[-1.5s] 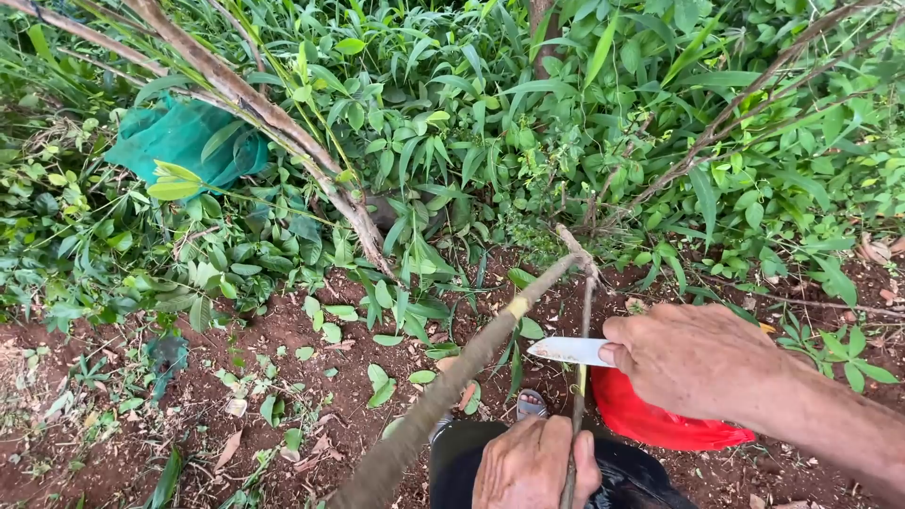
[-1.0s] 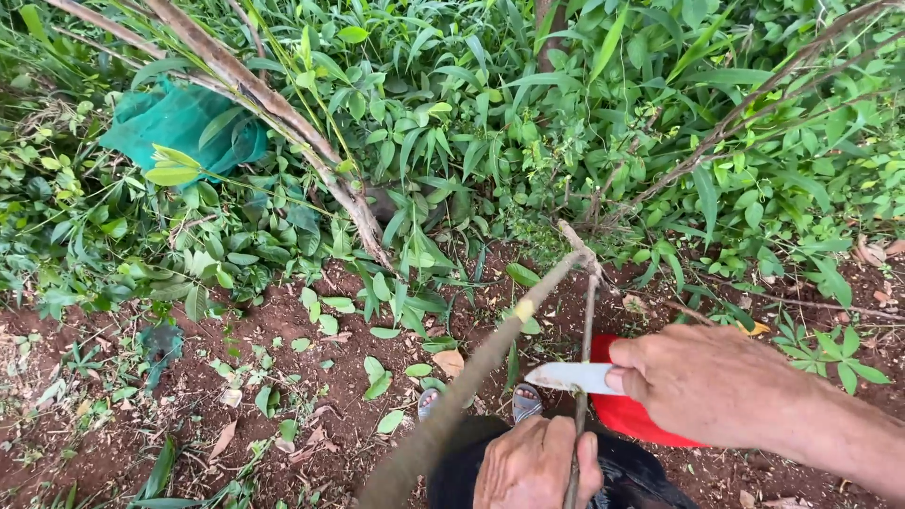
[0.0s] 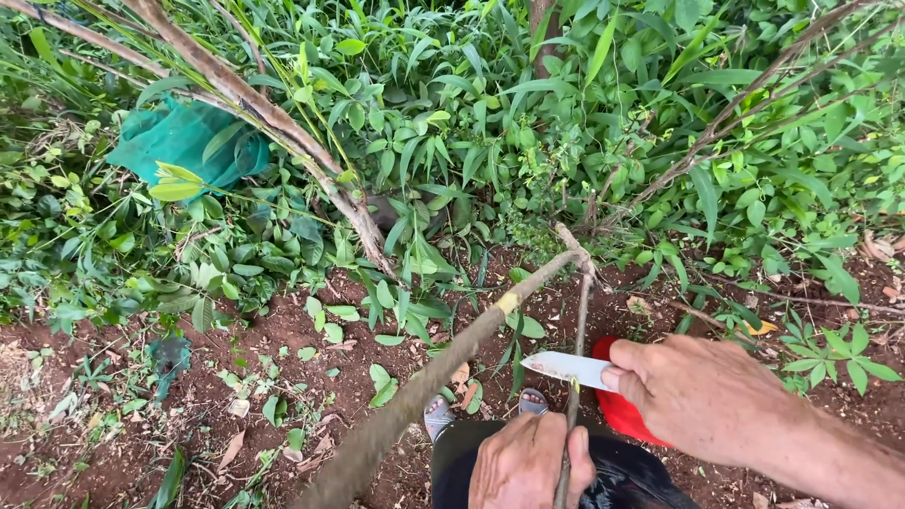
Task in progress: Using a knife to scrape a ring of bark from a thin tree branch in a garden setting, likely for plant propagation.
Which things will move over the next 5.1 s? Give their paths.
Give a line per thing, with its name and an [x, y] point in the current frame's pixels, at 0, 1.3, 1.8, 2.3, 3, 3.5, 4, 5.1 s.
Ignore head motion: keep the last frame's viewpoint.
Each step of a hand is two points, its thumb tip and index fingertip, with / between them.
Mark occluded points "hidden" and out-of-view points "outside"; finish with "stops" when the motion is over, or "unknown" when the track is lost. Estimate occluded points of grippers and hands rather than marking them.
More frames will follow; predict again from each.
knife with wooden handle: [585, 372] [591, 315] [530, 323] [525, 325] [513, 308] [525, 346] [526, 352] [528, 197]
left hand: [580, 430]/[555, 456] [537, 403]/[537, 421] [521, 355]/[530, 380] [518, 349]/[527, 374] [487, 349]/[502, 380] [498, 339]/[514, 374] [501, 345]/[510, 375] [524, 180]/[502, 239]
right hand: [607, 373]/[630, 387] [605, 352]/[602, 357] [539, 359]/[544, 355] [532, 357]/[542, 366] [536, 331]/[541, 336] [540, 381]/[554, 390] [541, 391]/[560, 394] [491, 210]/[484, 224]

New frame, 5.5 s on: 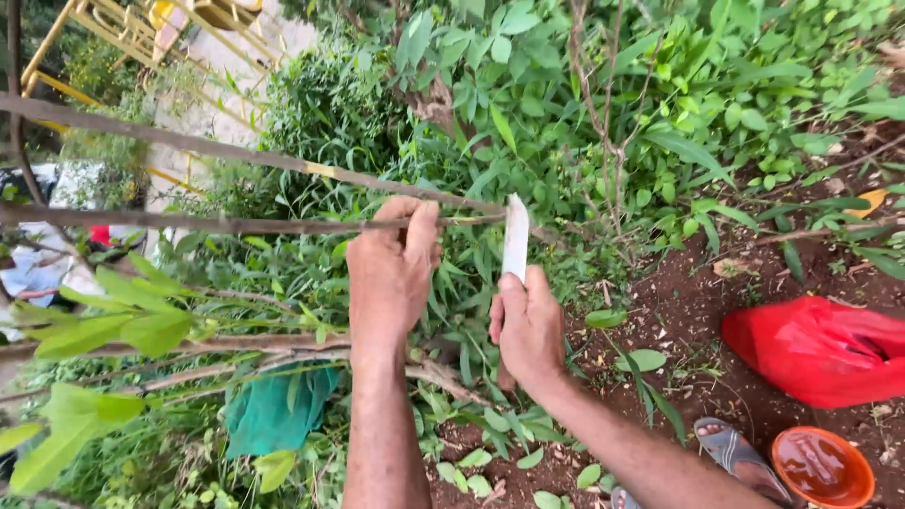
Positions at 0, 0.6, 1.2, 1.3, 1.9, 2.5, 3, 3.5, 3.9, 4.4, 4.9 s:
knife with wooden handle: [515, 257] [487, 242] [469, 246] [496, 242] [688, 234] [717, 324] [677, 373] [651, 378] [647, 378] [646, 376] [673, 373]
left hand: [426, 206]/[441, 237] [428, 172]/[439, 204] [421, 177]/[430, 210] [423, 172]/[435, 196] [547, 166]/[572, 149] [639, 220]/[688, 241] [663, 297]/[692, 295] [653, 328]/[683, 324] [648, 330]/[678, 326] [653, 326]/[678, 321] [667, 333]/[689, 326]
right hand: [510, 281]/[498, 295] [486, 266]/[476, 284] [461, 260]/[447, 270] [491, 260]/[477, 275] [712, 258]/[709, 233] [730, 344]/[735, 381] [676, 382]/[667, 409] [651, 378]/[647, 396] [651, 370]/[644, 389] [647, 370]/[644, 385] [675, 373]/[663, 393]

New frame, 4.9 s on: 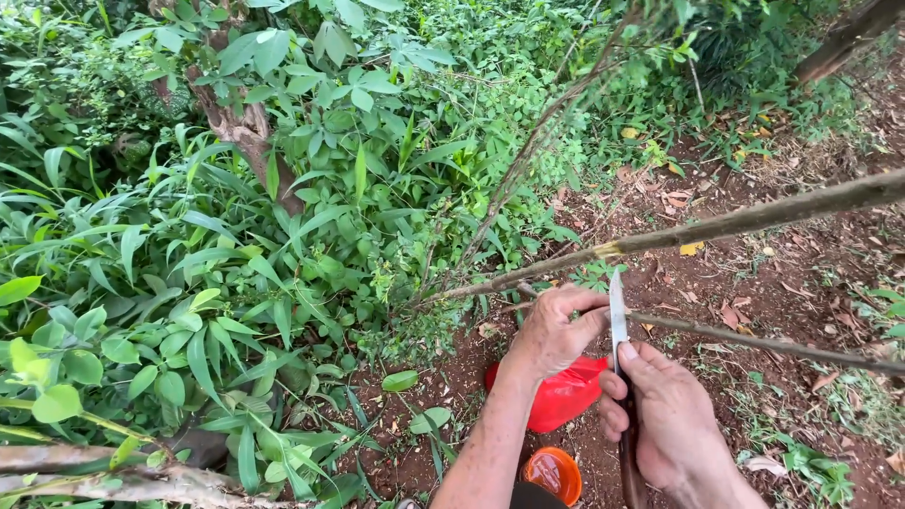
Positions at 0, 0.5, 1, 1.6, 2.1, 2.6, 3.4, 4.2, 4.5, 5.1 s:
knife with wooden handle: [621, 346] [601, 308] [537, 262] [509, 258] [595, 280] [615, 335] [598, 311] [591, 273] [595, 267] [606, 277]
left hand: [615, 314]/[623, 309] [592, 290]/[606, 283] [525, 260]/[534, 253] [479, 222]/[479, 210] [587, 213]/[593, 216] [612, 268]/[622, 288] [596, 281]/[607, 292] [587, 247]/[610, 256] [592, 253]/[576, 279] [605, 263]/[594, 288]
right hand: [619, 347]/[616, 364] [610, 316]/[611, 336] [553, 257]/[567, 278] [536, 253]/[542, 276] [604, 292]/[598, 308] [618, 338]/[613, 352] [601, 311]/[596, 325] [605, 279]/[601, 303] [607, 284]/[605, 301] [621, 297]/[618, 314]

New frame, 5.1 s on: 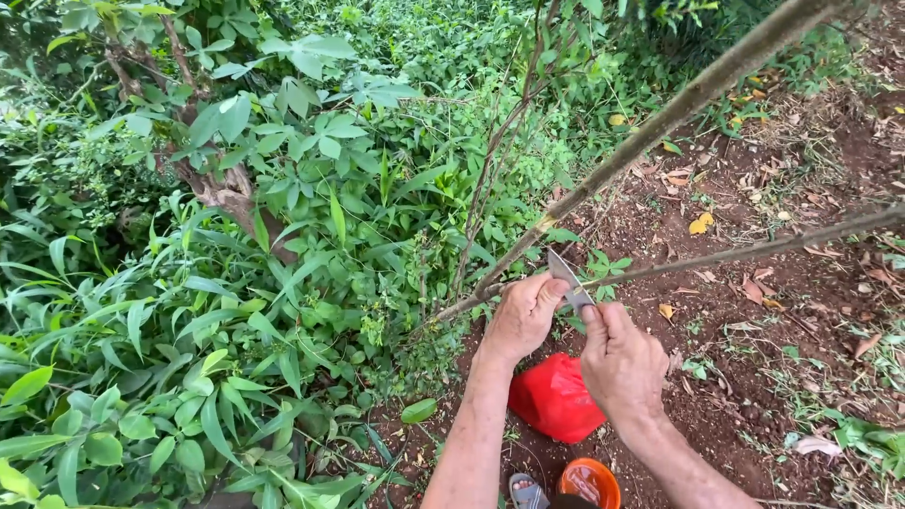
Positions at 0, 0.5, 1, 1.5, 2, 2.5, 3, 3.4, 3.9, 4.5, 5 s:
knife with wooden handle: [575, 293] [572, 293] [576, 295] [538, 312] [516, 298] [509, 283] [477, 236] [494, 226] [508, 234] [526, 263] [520, 271]
left hand: [563, 285]/[562, 308] [554, 289]/[559, 310] [554, 294]/[535, 314] [489, 275]/[520, 269] [494, 283]/[509, 274] [488, 287]/[499, 262] [470, 244]/[471, 229] [489, 235]/[488, 238] [505, 239]/[502, 242] [503, 260]/[520, 225] [492, 269]/[510, 228]
right hand: [592, 312]/[594, 328] [587, 314]/[592, 328] [591, 318]/[599, 334] [559, 326]/[559, 345] [533, 303]/[541, 331] [528, 283]/[545, 311] [504, 229]/[519, 243] [530, 226]/[543, 242] [540, 239]/[560, 251] [545, 269]/[549, 291] [536, 276]/[544, 302]

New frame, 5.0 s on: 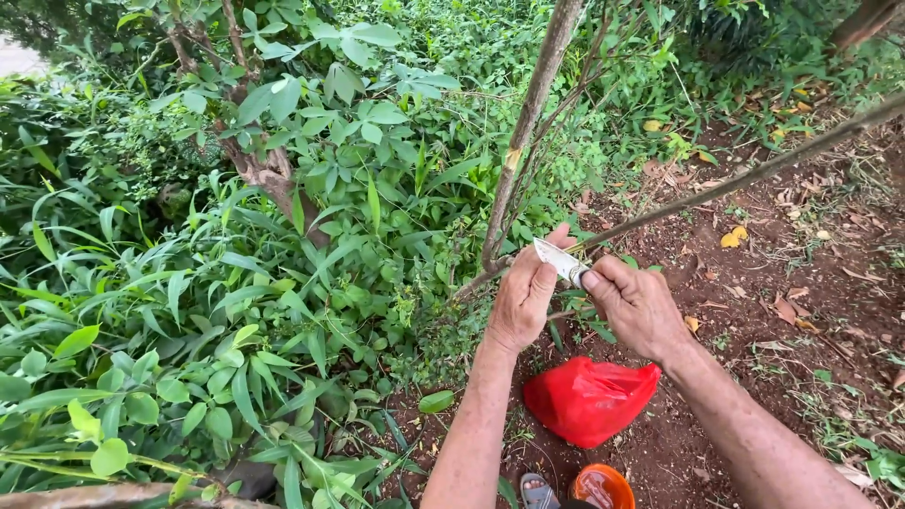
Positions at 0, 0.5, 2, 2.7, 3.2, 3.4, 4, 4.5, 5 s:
knife with wooden handle: [570, 269] [567, 267] [603, 296] [593, 303] [607, 311] [613, 315] [619, 315] [618, 313] [626, 313]
left hand: [548, 264]/[566, 225] [547, 263]/[567, 246] [574, 267]/[581, 302] [579, 277]/[565, 307] [600, 292]/[588, 315] [604, 297]/[595, 317] [611, 298]/[616, 303] [611, 295]/[611, 305] [614, 297]/[610, 308]
right hand: [587, 275]/[593, 301] [588, 276]/[594, 297] [617, 323]/[607, 338] [596, 314]/[586, 332] [607, 328]/[599, 347] [612, 329]/[604, 347] [619, 332]/[614, 346] [618, 332]/[610, 345] [621, 338]/[619, 343]

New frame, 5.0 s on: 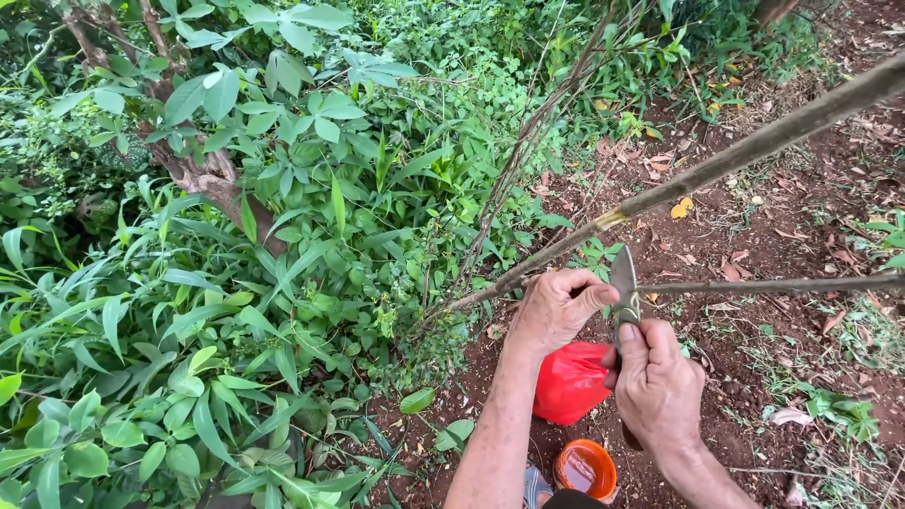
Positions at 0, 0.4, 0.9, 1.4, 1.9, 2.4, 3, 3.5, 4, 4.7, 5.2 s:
knife with wooden handle: [626, 307] [626, 338] [613, 350] [582, 289] [642, 290] [648, 303] [601, 285] [523, 258] [508, 273] [518, 278] [523, 239]
left hand: [620, 295]/[610, 303] [558, 267]/[539, 229] [516, 236]/[528, 222] [534, 246]/[543, 223] [576, 262]/[592, 243] [613, 273]/[620, 262] [566, 256]/[578, 247] [486, 243]/[505, 236] [477, 279]/[473, 259] [489, 277]/[483, 257] [495, 235]/[496, 211]
right hand: [625, 333]/[621, 338] [637, 364]/[627, 367] [608, 383]/[606, 357] [603, 330]/[597, 285] [653, 329]/[644, 346] [658, 335]/[661, 353] [606, 317]/[614, 309] [546, 275]/[543, 244] [532, 285]/[537, 270] [539, 258]/[549, 262] [543, 221]/[554, 228]

